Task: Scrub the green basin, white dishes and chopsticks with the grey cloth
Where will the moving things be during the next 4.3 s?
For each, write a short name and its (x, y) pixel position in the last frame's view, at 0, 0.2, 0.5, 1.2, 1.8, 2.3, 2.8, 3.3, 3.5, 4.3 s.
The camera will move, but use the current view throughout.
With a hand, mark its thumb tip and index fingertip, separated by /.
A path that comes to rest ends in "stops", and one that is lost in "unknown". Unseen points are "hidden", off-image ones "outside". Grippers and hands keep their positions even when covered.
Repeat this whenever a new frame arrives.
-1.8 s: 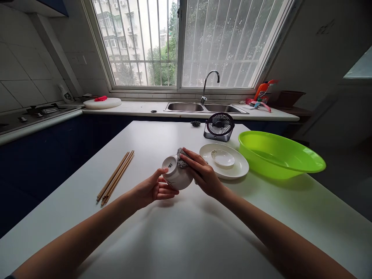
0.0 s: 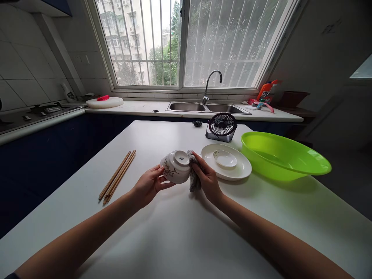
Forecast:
small white floral bowl: (176, 167) (175, 169) (174, 170) (172, 167) (172, 168) (172, 170) (162, 161) (162, 157) (163, 156) (170, 159)
grey cloth: (194, 174) (193, 172) (189, 169) (182, 172) (190, 170) (190, 171) (183, 177) (177, 188) (176, 188) (186, 189)
left hand: (166, 166)/(171, 165) (168, 166)/(174, 164) (171, 165)/(175, 166) (167, 162)/(172, 164) (165, 162)/(169, 164) (166, 165)/(171, 168) (160, 162)/(162, 162) (159, 163)/(160, 165) (157, 163)/(160, 168) (159, 168)/(166, 170)
right hand: (193, 164)/(192, 151) (191, 164)/(189, 152) (189, 170)/(186, 156) (187, 181)/(177, 175) (190, 170)/(184, 162) (189, 170)/(183, 162) (182, 180)/(180, 175) (175, 193)/(169, 186) (178, 187)/(172, 180) (182, 175)/(185, 155)

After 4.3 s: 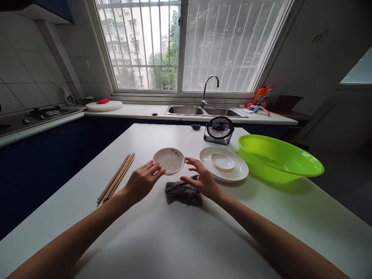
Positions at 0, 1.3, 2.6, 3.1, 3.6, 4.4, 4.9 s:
small white floral bowl: (169, 161) (222, 147) (226, 155) stops
left hand: (158, 171)/(164, 172) (219, 156)/(213, 141) (226, 161)/(217, 139) (202, 143)/(203, 140) (133, 160)/(127, 158) unknown
right hand: (180, 178)/(183, 157) (226, 160)/(230, 142) (226, 162)/(236, 157) (229, 160)/(236, 153) (194, 170)/(193, 162) (173, 174)/(174, 168) (173, 176)/(173, 170)

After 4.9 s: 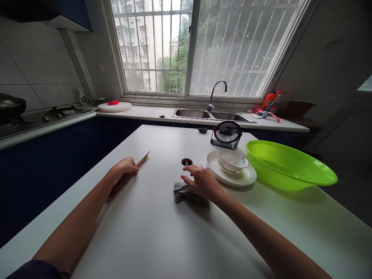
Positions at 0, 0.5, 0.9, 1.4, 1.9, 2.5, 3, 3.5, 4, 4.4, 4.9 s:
bundle of wooden chopsticks: hidden (134, 169) (134, 170) (131, 169) (144, 159) (157, 147) (164, 153) (169, 155) (169, 158) (170, 161) (157, 169)
right hand: (183, 176)/(183, 171) (183, 177)/(182, 171) (182, 177)/(181, 170) (180, 176)/(179, 170) (164, 175)/(165, 173) (161, 168)/(158, 169) (174, 163)/(171, 160) (169, 149)/(177, 126) (173, 146)/(171, 139) (176, 146)/(176, 145) (165, 150)/(167, 151)

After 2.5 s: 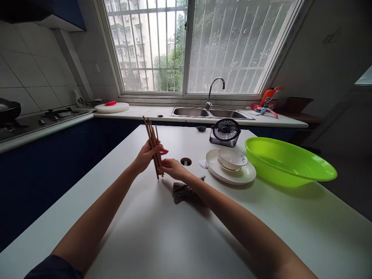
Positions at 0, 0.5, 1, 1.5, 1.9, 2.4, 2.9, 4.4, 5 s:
bundle of wooden chopsticks: (154, 148) (161, 154) (166, 156) (166, 159) (167, 162) (155, 170) (144, 180) (143, 177) (141, 177)
pair of wooden chopsticks: hidden hidden hidden hidden hidden hidden hidden (150, 186) (158, 183)
left hand: (162, 145)/(159, 143) (168, 153)/(168, 150) (174, 160)/(170, 161) (175, 164)/(168, 166) (173, 162)/(172, 161) (161, 164)/(161, 169) (151, 169)/(148, 177) (150, 172)/(146, 169) (149, 170)/(145, 165)
right hand: (159, 169)/(156, 170) (172, 163)/(169, 160) (166, 150)/(173, 125) (170, 146)/(168, 139) (173, 146)/(173, 145) (163, 151)/(165, 151) (159, 158)/(160, 159) (152, 161)/(154, 161) (154, 157)/(156, 157)

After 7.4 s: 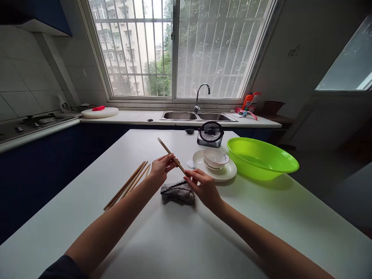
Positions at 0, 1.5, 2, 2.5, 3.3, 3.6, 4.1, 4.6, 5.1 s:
pair of wooden chopsticks: (174, 159) (206, 163) (207, 165) (207, 165) (203, 164) stops
left hand: (174, 155)/(174, 156) (203, 162)/(206, 162) (202, 164)/(207, 161) (204, 165)/(207, 161) (176, 149)/(179, 149) (146, 160)/(146, 159) (140, 173)/(141, 164) (135, 174)/(137, 166) (133, 171)/(133, 165)
right hand: (185, 177)/(182, 172) (212, 178)/(207, 177) (209, 177)/(207, 174) (210, 178)/(207, 172) (206, 178)/(202, 172) (191, 176)/(186, 174) (153, 188)/(146, 190) (136, 193)/(127, 192) (137, 194)/(135, 196)

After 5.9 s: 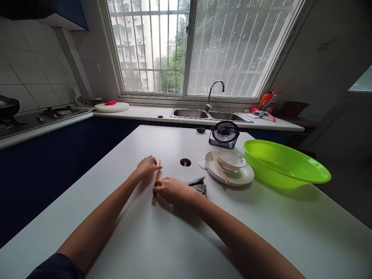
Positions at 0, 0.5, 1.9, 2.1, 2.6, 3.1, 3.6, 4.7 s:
pair of wooden chopsticks: (157, 182) (158, 182) (153, 175) (153, 170) (161, 158) (166, 151) (188, 157) (221, 164)
left hand: (161, 167)/(157, 166) (160, 169)/(157, 170) (159, 160)/(156, 162) (159, 155)/(156, 157) (161, 141)/(158, 143) (161, 138)/(158, 139) (182, 146)/(180, 146) (217, 159)/(217, 157)
right hand: (161, 192)/(157, 196) (162, 193)/(159, 197) (161, 191)/(154, 191) (162, 186)/(152, 184) (161, 170)/(160, 170) (173, 164)/(170, 165) (197, 172)/(194, 164) (225, 173)/(225, 175)

